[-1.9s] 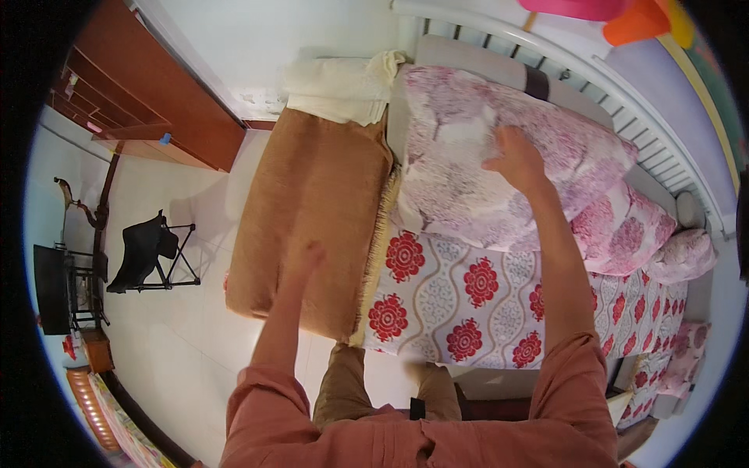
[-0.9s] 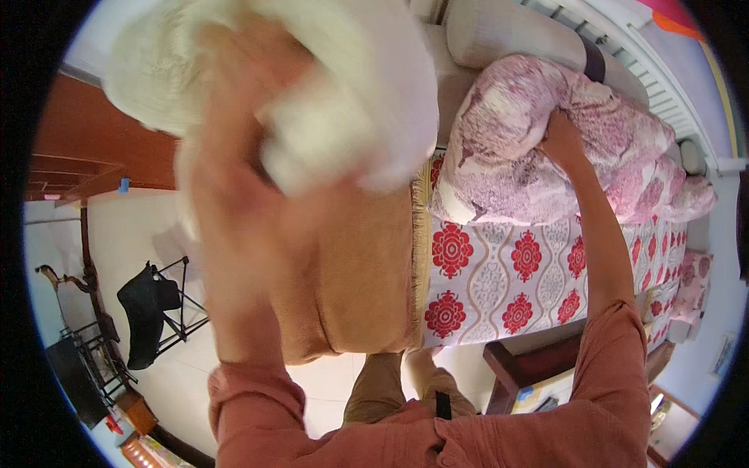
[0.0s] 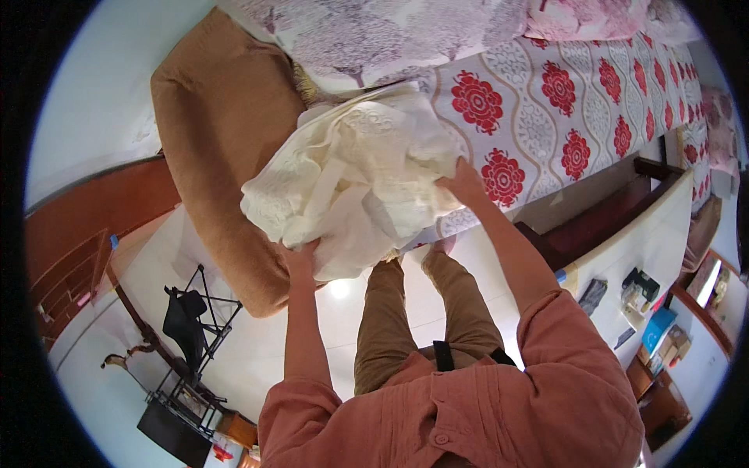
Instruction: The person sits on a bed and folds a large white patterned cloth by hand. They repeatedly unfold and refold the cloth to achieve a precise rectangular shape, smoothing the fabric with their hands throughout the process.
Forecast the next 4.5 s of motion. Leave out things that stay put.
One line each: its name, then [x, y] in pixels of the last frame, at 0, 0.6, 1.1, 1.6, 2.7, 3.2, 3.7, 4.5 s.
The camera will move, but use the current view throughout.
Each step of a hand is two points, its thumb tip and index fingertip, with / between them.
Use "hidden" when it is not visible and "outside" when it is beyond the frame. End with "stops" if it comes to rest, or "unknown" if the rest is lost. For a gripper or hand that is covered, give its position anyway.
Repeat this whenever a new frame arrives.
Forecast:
bundle of white lace cloths: [357, 178] [533, 97] [532, 100] [531, 95] [512, 88] [543, 104] stops
left hand: [317, 238]/[283, 234] [449, 89]/[413, 72] [477, 147]/[456, 112] [505, 96]/[480, 71] [437, 166]/[424, 144] [554, 318]/[547, 319] [579, 342]/[584, 338] [578, 344]/[588, 340]
right hand: [436, 185]/[456, 157] [692, 170]/[689, 158] [532, 252]/[529, 249] [553, 198]/[548, 195] [490, 307]/[487, 304] [498, 384]/[495, 382] [556, 374]/[554, 371] [577, 346]/[576, 348]

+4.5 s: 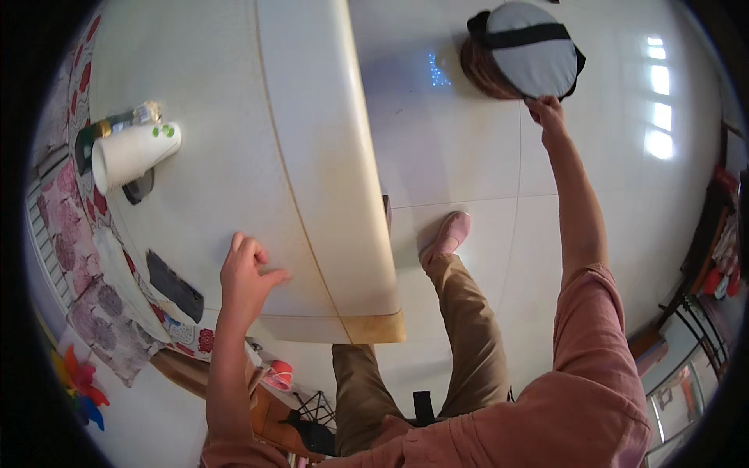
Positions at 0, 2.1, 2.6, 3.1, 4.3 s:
bundle of white lace cloths: [123, 275] [123, 275] [123, 275] [123, 275] [160, 396]
round stool with gray cushion: [523, 53] [256, 334] [270, 318] [249, 322] [249, 322]
left hand: [284, 275]/[258, 263] [189, 342]/[183, 340] [190, 344]/[182, 343] [178, 344]/[175, 343] [197, 440]/[194, 437]
right hand: [525, 101]/[533, 102] [260, 327]/[253, 325] [272, 313]/[267, 313] [189, 328]/[191, 324] [121, 378]/[116, 373]

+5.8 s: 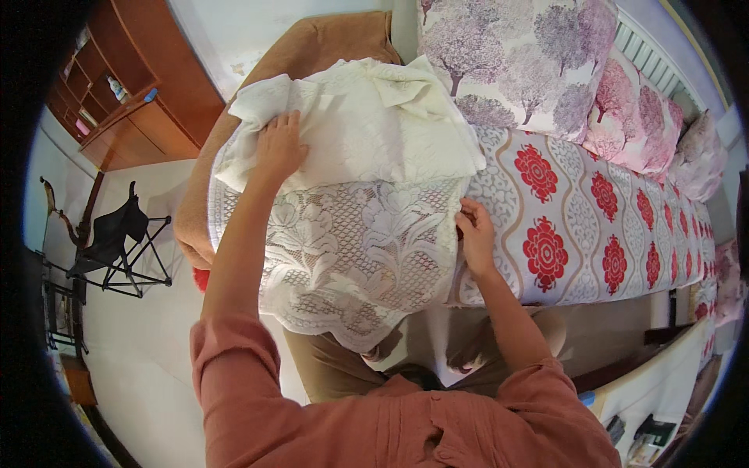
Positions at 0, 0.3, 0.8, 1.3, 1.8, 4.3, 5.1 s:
bundle of white lace cloths: [351, 187] [357, 174] [347, 202] [346, 196] [355, 204] [384, 202] [331, 152]
white floral lace cloth: hidden hidden hidden hidden hidden [622, 191] [548, 250]
left hand: [299, 134]/[291, 116] [216, 119]/[231, 109] [238, 154]/[236, 141] [224, 237]/[234, 226] [257, 171]/[247, 152] [312, 171]/[294, 140] [240, 23]/[228, 11]
right hand: [459, 215]/[461, 200] [469, 216]/[469, 203] [479, 212]/[478, 202] [493, 209]/[490, 203] [472, 175]/[469, 166] unknown

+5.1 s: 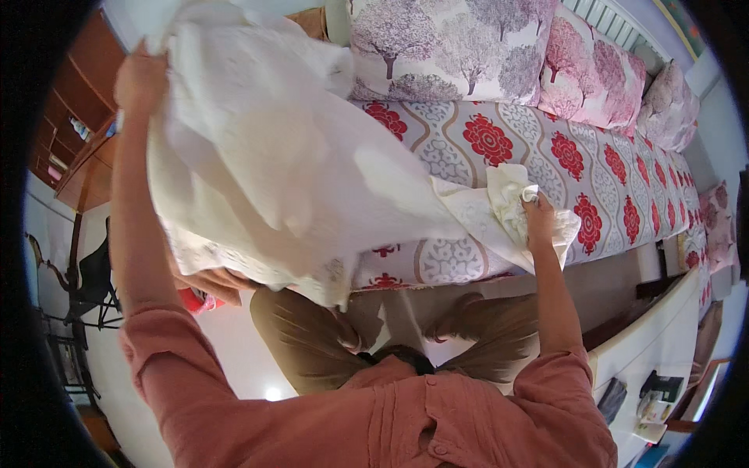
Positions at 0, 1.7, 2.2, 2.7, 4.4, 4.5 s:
bundle of white lace cloths: [269, 158] [291, 151] stops
white floral lace cloth: [509, 216] [627, 96] [498, 246] [529, 199] hidden [532, 64]
left hand: [164, 53]/[153, 44] outside [400, 323]/[418, 312] [536, 134]/[547, 106] unknown
right hand: [524, 198]/[521, 194] [738, 182]/[733, 169] [620, 302]/[611, 298] [619, 227]/[615, 231] unknown

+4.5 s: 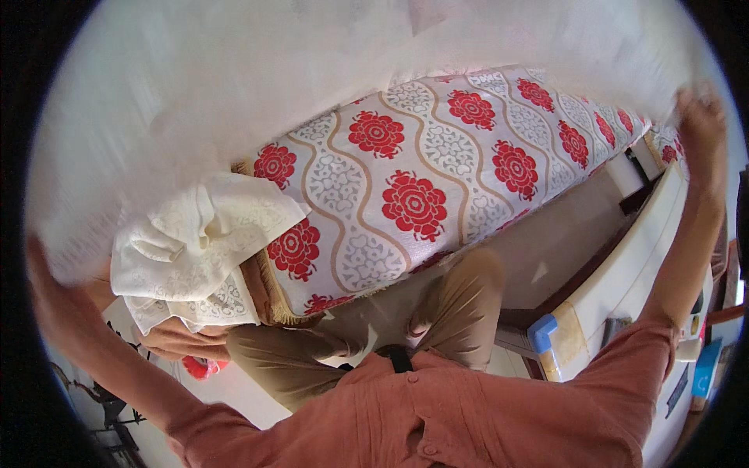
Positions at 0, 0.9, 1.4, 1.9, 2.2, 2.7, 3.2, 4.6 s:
white floral lace cloth: [328, 58] [412, 180] [426, 162] [425, 158] [417, 163] [408, 200] [365, 65] [424, 201]
right hand: [662, 85]/[657, 66] [527, 210]/[519, 213] [523, 184]/[519, 189] [516, 207]/[510, 213] [555, 209]/[549, 213] [568, 207]/[568, 210] [608, 12]/[599, 10] [571, 194]/[566, 183]

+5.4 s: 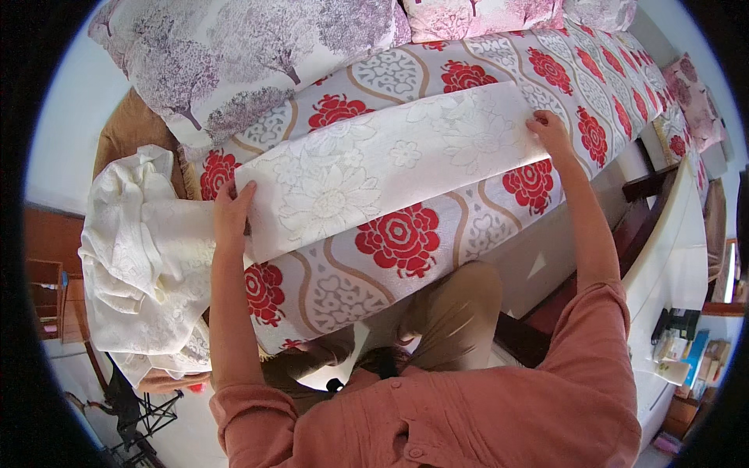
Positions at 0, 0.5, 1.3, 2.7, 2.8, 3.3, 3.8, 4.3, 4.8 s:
bundle of white lace cloths: [146, 257] [146, 257] [146, 257] [146, 257] [146, 257] [146, 257] [146, 257] [120, 359] [164, 419]
white floral lace cloth: [392, 164] [411, 171] [351, 225] [357, 218] [361, 212] [459, 117] [449, 140] stops
left hand: [253, 187]/[241, 180] [275, 212]/[254, 184] [278, 214]/[309, 202] [324, 240]/[304, 211] [327, 237]/[306, 207] [392, 227]/[373, 189] [167, 311]/[144, 305] [115, 342]/[111, 314] unknown
right hand: [526, 119]/[537, 111] [564, 118]/[564, 105] [325, 263]/[318, 225] [438, 165]/[445, 139] [438, 160]/[445, 133] [496, 129]/[497, 108] [415, 193]/[421, 168] [236, 340]/[216, 308] [194, 400]/[146, 395]

